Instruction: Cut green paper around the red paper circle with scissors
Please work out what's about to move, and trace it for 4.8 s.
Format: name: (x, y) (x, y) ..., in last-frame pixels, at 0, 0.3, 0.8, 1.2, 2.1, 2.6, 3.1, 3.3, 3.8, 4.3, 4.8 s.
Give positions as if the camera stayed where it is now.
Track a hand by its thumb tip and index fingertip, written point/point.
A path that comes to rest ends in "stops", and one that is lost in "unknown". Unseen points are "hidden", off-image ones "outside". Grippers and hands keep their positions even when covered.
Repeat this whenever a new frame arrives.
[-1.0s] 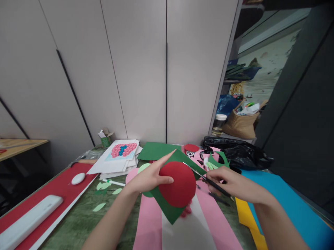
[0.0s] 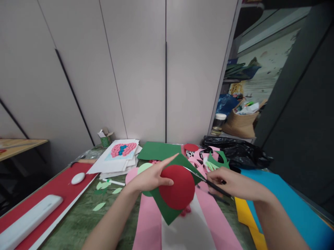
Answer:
red paper circle: (176, 187) (179, 191) (178, 191) (177, 193) (179, 199) (178, 201) (177, 198) (174, 194) (164, 157) (170, 164) (179, 193)
dark green paper piece: (175, 185) (176, 189) (176, 190) (174, 192) (175, 197) (175, 199) (174, 196) (171, 193) (164, 158) (169, 164) (175, 193)
black-handled scissors: (206, 181) (205, 182) (205, 183) (205, 184) (203, 187) (203, 188) (202, 186) (202, 185) (193, 195) (182, 222) (183, 224)
left hand: (174, 184)/(177, 154) (175, 188)/(180, 157) (175, 188)/(181, 157) (174, 190)/(181, 160) (175, 197)/(185, 165) (174, 198)/(185, 168) (175, 195)/(183, 166) (171, 190)/(178, 168) (163, 156)/(162, 147) (168, 162)/(168, 155) (176, 187)/(174, 186)
right hand: (210, 186)/(223, 192) (207, 188)/(220, 193) (210, 186)/(222, 193) (215, 187)/(223, 190) (207, 192)/(219, 188) (207, 193)/(220, 193) (206, 193)/(218, 188) (210, 195)/(217, 186) (204, 198)/(202, 195) (191, 226)/(184, 219) (201, 192)/(196, 191)

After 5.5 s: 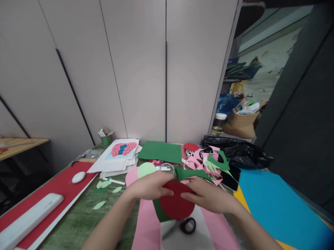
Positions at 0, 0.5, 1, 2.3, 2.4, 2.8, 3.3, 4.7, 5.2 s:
red paper circle: (177, 199) (190, 158) (182, 167) (186, 165) (185, 165) (180, 163) (179, 163) (172, 157) (174, 159)
dark green paper piece: (171, 198) (183, 152) (174, 158) (177, 157) (177, 158) (173, 156) (172, 156) (166, 151) (168, 152)
left hand: (173, 192)/(171, 192) (168, 166)/(166, 166) unknown
right hand: (184, 194)/(190, 201) (194, 161)/(200, 174) (189, 172)/(190, 185) (194, 166)/(184, 167) (193, 166)/(184, 168) (195, 164)/(198, 179) (195, 163)/(199, 178) (199, 165)/(193, 180) (191, 170)/(192, 184)

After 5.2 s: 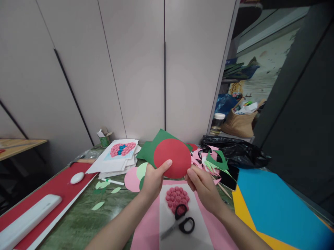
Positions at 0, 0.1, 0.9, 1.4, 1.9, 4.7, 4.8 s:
red paper circle: (172, 158) (173, 158) (175, 159) (174, 159) (173, 159) (158, 148) (158, 148)
dark green paper piece: (166, 152) (167, 152) (169, 153) (168, 153) (167, 153) (159, 147) (159, 147)
black-handled scissors: (179, 222) (179, 222) (179, 222) (179, 222) (179, 222) (180, 230) (179, 229)
left hand: (170, 160)/(168, 149) (171, 160)/(168, 149) (171, 161)/(170, 149) (172, 162)/(170, 152) (171, 162)/(167, 153) (155, 148)/(153, 140) (155, 149)/(152, 140)
right hand: (188, 169)/(190, 184) (189, 169)/(190, 184) (188, 170)/(192, 186) (189, 169)/(194, 186) (189, 170)/(194, 184) (188, 223)/(180, 222) (188, 227)/(182, 223)

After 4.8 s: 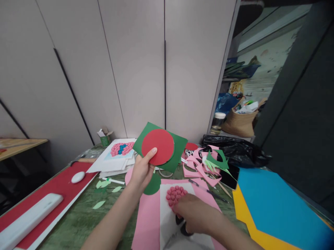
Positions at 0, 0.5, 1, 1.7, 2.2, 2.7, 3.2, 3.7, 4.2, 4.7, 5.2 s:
red paper circle: (158, 147) (154, 145) (159, 149) (164, 154) (163, 154) (162, 153) (161, 153) (164, 155) (163, 154) (163, 153) (164, 155)
dark green paper piece: (160, 147) (153, 143) (158, 146) (160, 148) stops
black-handled scissors: (180, 228) (197, 211) (190, 172) (192, 168) (192, 168) stops
left hand: (155, 148)/(152, 139) (154, 149)/(147, 139) (156, 151)/(151, 139) (162, 157)/(154, 145) (161, 157)/(152, 145) (159, 157)/(152, 144) (158, 155)/(152, 142) (162, 157)/(159, 149) (161, 156)/(158, 147) (160, 156)/(160, 151) (162, 158)/(160, 152)
right hand: (189, 226)/(183, 221) (205, 215)/(196, 211) (195, 175)/(198, 188) (194, 171)/(201, 185) (193, 173)/(199, 184) (195, 174)/(200, 183) (195, 174)/(202, 183) (193, 173)/(198, 181) (193, 171)/(198, 181) (192, 173)/(199, 183) (194, 173)/(201, 183)

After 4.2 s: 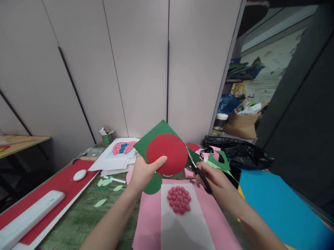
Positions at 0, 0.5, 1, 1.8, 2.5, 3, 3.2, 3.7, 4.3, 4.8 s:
red paper circle: (167, 154) (166, 153) (168, 155) (166, 155) (164, 154) (165, 155) (165, 154) (163, 153) (162, 152) (160, 148)
dark green paper piece: (163, 148) (163, 147) (164, 148) (162, 148) (162, 146) (163, 147) (163, 147) (162, 146) (162, 146) (159, 142)
black-handled scissors: (195, 167) (195, 168) (195, 169) (195, 169) (192, 171) (192, 170) (192, 171) (190, 170) (190, 169) (208, 161)
left hand: (165, 156)/(161, 147) (164, 156)/(164, 151) (166, 158)/(164, 152) (164, 157)/(163, 153) (161, 154)/(162, 154) (163, 156)/(162, 159) (162, 156)/(162, 157) (160, 155)/(160, 155) (159, 154)/(159, 150) (158, 150)/(158, 146)
right hand: (197, 172)/(202, 182) (196, 174)/(203, 184) (198, 174)/(205, 184) (197, 175)/(204, 184) (193, 176)/(195, 186) (192, 173)/(195, 183) (192, 174)/(195, 184) (192, 174)/(194, 185) (192, 174)/(196, 186) (203, 168)/(199, 169)

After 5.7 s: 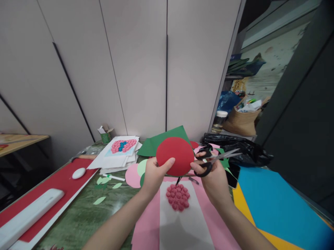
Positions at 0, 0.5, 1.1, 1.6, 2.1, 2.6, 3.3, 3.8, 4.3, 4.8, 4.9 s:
right hand: (191, 163)/(200, 157) (192, 163)/(199, 155) (192, 163)/(200, 156) (193, 161)/(200, 155) (193, 161)/(199, 155) (193, 161)/(199, 155) (194, 161)/(200, 155) (194, 162)/(202, 155) (194, 160)/(202, 155) stops

